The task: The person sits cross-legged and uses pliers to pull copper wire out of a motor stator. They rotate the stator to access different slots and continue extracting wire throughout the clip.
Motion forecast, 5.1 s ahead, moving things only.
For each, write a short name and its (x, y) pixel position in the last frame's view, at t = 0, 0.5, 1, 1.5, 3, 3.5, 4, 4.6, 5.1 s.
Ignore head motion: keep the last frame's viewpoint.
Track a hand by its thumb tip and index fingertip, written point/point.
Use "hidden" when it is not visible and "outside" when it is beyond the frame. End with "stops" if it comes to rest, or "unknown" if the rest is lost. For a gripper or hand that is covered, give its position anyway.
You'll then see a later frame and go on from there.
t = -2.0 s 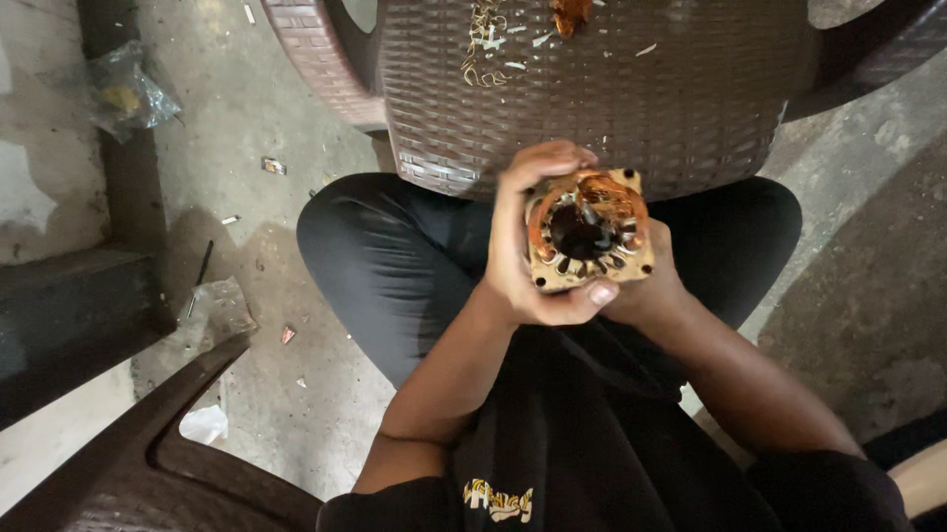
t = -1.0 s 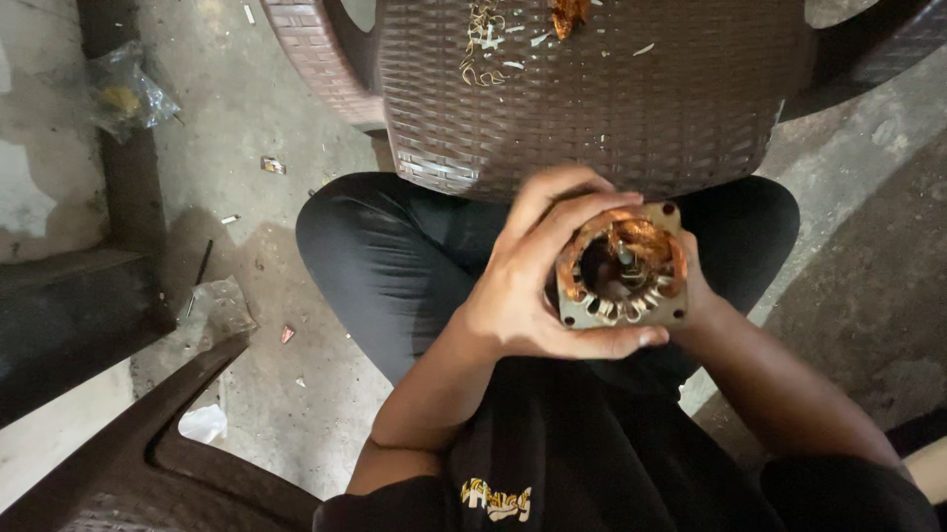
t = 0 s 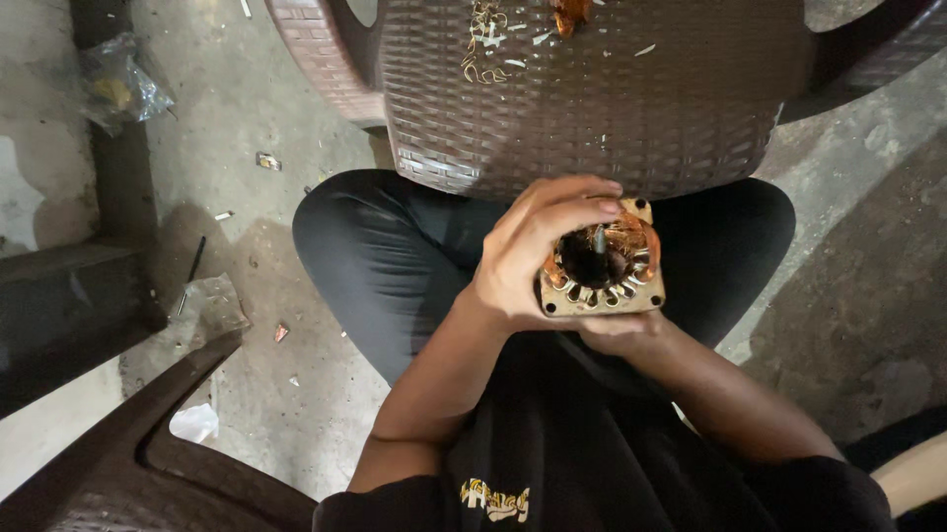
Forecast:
motor stator with copper windings: (601, 259) (598, 269) (614, 283) (631, 300) (623, 301) (621, 251) (614, 232) (576, 215) (581, 205)
needle-nose pliers with yellow-black handles: (599, 244) (600, 254) hidden hidden hidden hidden hidden (583, 228) (584, 218)
left hand: (637, 313)/(604, 211) (620, 294)/(609, 217) (635, 342)/(615, 222) (631, 287)/(640, 235) (652, 352)/(642, 236) (658, 300)/(629, 186) (654, 285)/(605, 167) (647, 254)/(540, 165) (650, 232)/(549, 156)
right hand: (557, 299)/(554, 249) (551, 288)/(549, 259) (573, 252)/(564, 237) (628, 230)/(654, 205) (655, 272)/(663, 248) (557, 265)/(552, 228) (603, 304)/(582, 282) (544, 222)/(553, 176) (549, 235)/(562, 179)

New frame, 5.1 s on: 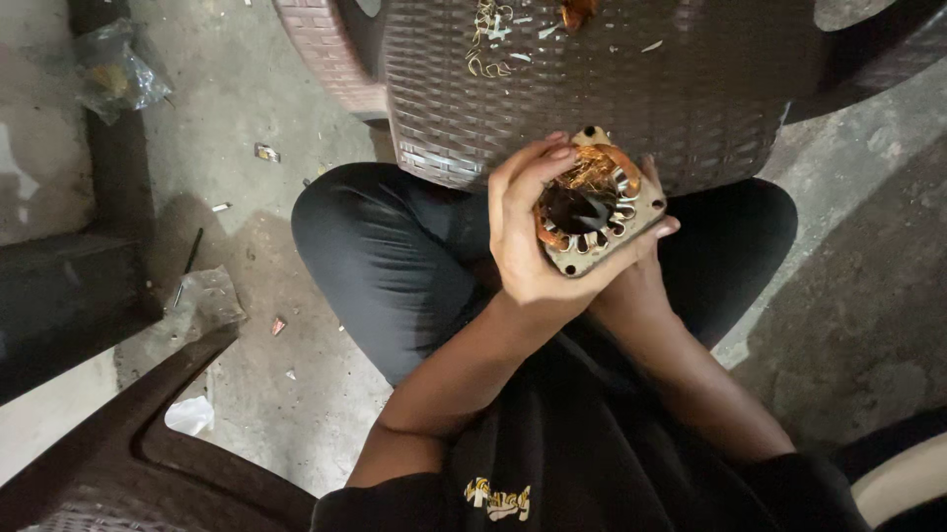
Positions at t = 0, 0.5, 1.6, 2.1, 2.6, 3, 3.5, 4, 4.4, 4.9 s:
motor stator with copper windings: (595, 202) (601, 199) (578, 192) (559, 223) (555, 260) (551, 263) (554, 273) (548, 279) (552, 265) (564, 242)
needle-nose pliers with yellow-black handles: (592, 216) hidden (578, 195) (561, 206) hidden hidden hidden hidden hidden hidden
left hand: (662, 232)/(565, 152) (669, 226)/(575, 158) (647, 238)/(541, 146) (622, 288)/(532, 160) (603, 305)/(550, 199) (551, 303)/(555, 207) (537, 305)/(553, 222) (512, 302)/(553, 216) (548, 312)/(552, 212) (632, 304)/(531, 211)
right hand: (555, 232)/(571, 176) (578, 196)/(590, 148) (540, 216)/(558, 168) (527, 258)/(525, 204) (592, 199)/(532, 192) (583, 196)/(566, 195) (588, 198)/(598, 195) (579, 217)/(556, 226) (567, 237)/(551, 208) (550, 275)/(542, 235)

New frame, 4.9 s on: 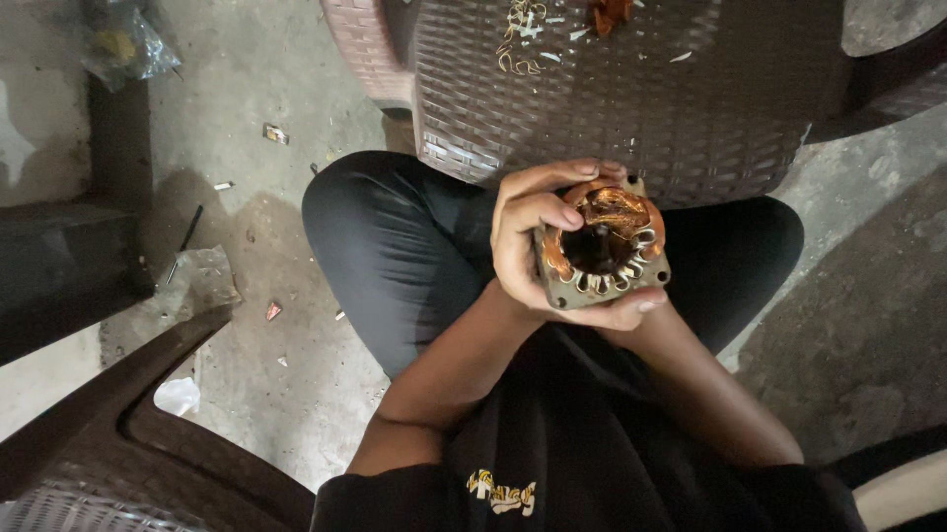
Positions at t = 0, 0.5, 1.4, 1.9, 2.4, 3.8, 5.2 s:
motor stator with copper windings: (602, 244) (614, 266) (619, 234) (606, 220) (575, 198) (624, 218) (653, 230)
needle-nose pliers with yellow-black handles: hidden hidden (661, 296) (661, 277) (636, 310) (699, 272) (661, 311)
left hand: (663, 309)/(575, 212) (657, 335)/(599, 231) (652, 282)/(588, 204) (585, 214)/(584, 184) (539, 197)/(549, 165) (555, 219)/(610, 132) (651, 276)/(675, 154)
right hand: (567, 277)/(561, 237) (595, 305)/(591, 258) (642, 297)/(650, 225) (658, 295)/(662, 222) (642, 324)/(623, 260) (656, 321)/(652, 262) (671, 361)/(662, 346)

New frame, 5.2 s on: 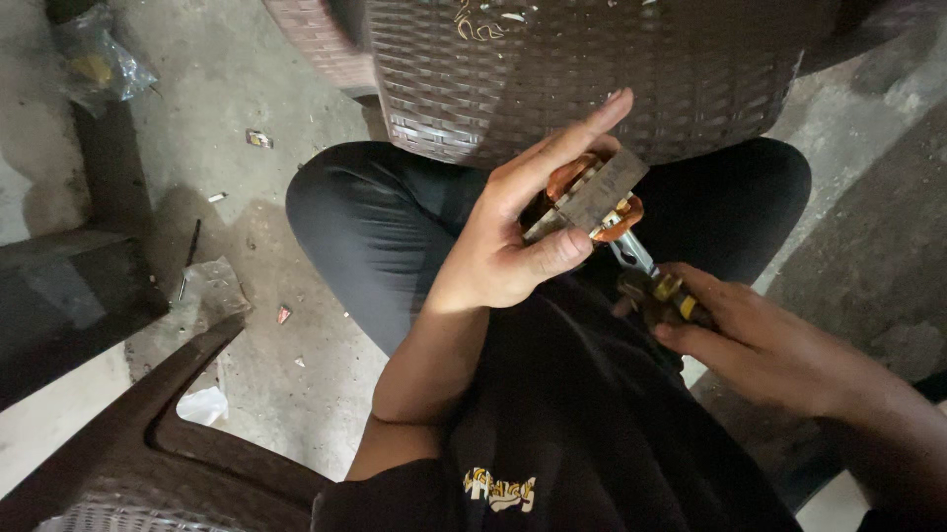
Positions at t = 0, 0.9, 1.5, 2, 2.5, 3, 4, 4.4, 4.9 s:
motor stator with copper windings: (590, 199) (591, 192) (587, 180) (582, 172) (579, 180) (593, 195) (604, 195) (587, 180) (585, 176)
needle-nose pliers with yellow-black handles: (648, 278) (639, 274) (640, 251) (645, 237) (647, 237) (658, 272) (646, 274) (642, 251) (638, 243)
left hand: (589, 250)/(609, 111) (586, 211)/(607, 146) (584, 198)/(601, 131) (572, 176)/(599, 121) (566, 174)/(599, 128) (580, 235)/(606, 138) (580, 234)/(618, 147) (579, 196)/(598, 134) (579, 186)/(596, 126)
right hand: (660, 330)/(654, 314) (620, 325)/(622, 306) (630, 290)/(655, 265) (643, 275)/(674, 244) (649, 269)/(681, 240) (673, 325)/(633, 282) (634, 324)/(638, 333) (632, 294)/(641, 304) (634, 281)/(639, 282)

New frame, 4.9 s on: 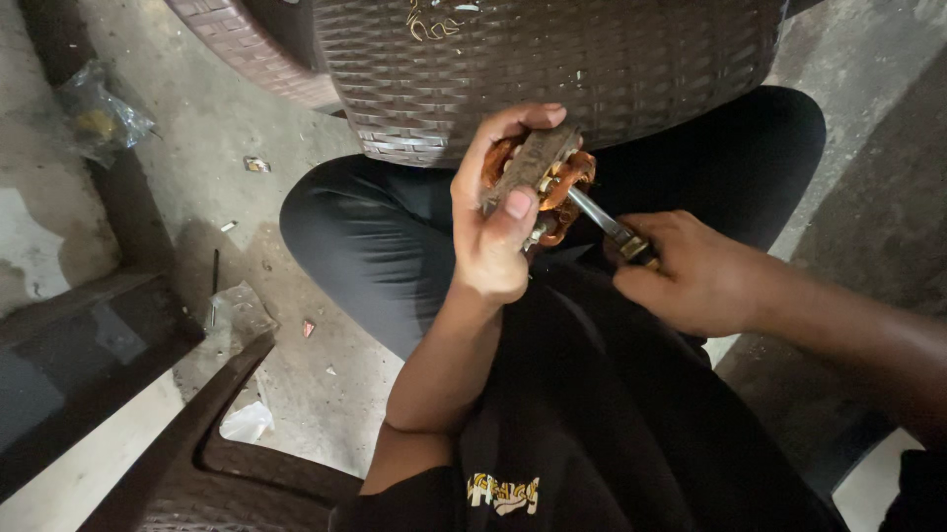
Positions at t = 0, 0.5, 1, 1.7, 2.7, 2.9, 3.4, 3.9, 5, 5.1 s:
motor stator with copper windings: (537, 179) (538, 175) (535, 176) (536, 185) (533, 207) (536, 212) (549, 222) (544, 227) (524, 145) (520, 148)
needle-nose pliers with yellow-black handles: (620, 233) (626, 231) (626, 225) (624, 228) (621, 249) (627, 254) (628, 261) (625, 259) (610, 197) (611, 202)
left hand: (523, 194)/(548, 121) (522, 187)/(551, 122) (520, 182)/(548, 120) (516, 210)/(547, 130) (515, 270)/(528, 163) (524, 274)/(528, 162) (540, 287)/(554, 176) (531, 285)/(544, 167) (438, 203)/(527, 77) (427, 204)/(530, 87)
right hand: (618, 274)/(626, 273) (621, 272)/(644, 250) (625, 261)/(662, 231) (632, 270)/(634, 227) (607, 284)/(618, 277) (616, 287)/(622, 274) (635, 293)/(623, 284) (606, 315)/(629, 303) (595, 252)/(630, 262) (590, 254)/(628, 264)

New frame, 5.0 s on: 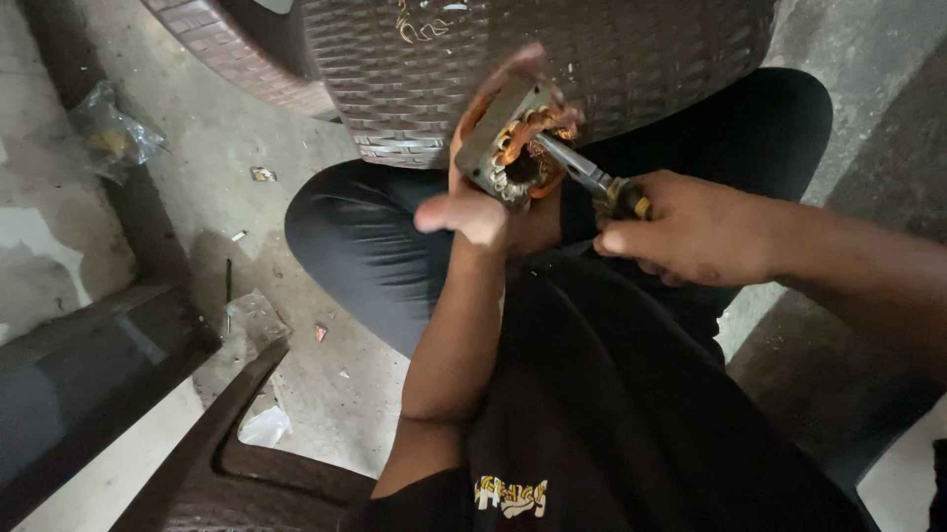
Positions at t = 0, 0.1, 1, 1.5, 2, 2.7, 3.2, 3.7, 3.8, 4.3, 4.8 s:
motor stator with copper windings: (513, 140) (509, 143) (511, 134) (515, 137) (513, 134) (503, 147) (495, 176) (491, 191) (494, 192) (522, 198) (529, 182)
needle-nose pliers with yellow-black handles: (607, 188) (607, 193) (606, 178) (612, 175) (609, 163) (602, 172) (659, 222) (653, 237) (657, 239) (667, 249) (656, 252)
left hand: (430, 202)/(515, 73) (420, 204)/(518, 82) (452, 145)/(498, 77) (455, 146)/(502, 81) (453, 137)/(518, 77) (442, 162)/(486, 83) (417, 211)/(488, 111) (405, 240)/(495, 118) (405, 245)/(497, 115) (467, 254)/(519, 109) (454, 207)/(531, 110)
right hand: (593, 244)/(629, 252) (588, 246)/(628, 254) (602, 242)/(647, 198) (613, 238)/(651, 180) (625, 227)/(673, 173) (633, 218)/(653, 177) (672, 287)/(648, 229) (660, 291)/(629, 269) (667, 293)/(638, 274) (676, 291)/(667, 297) (659, 291)/(660, 307)

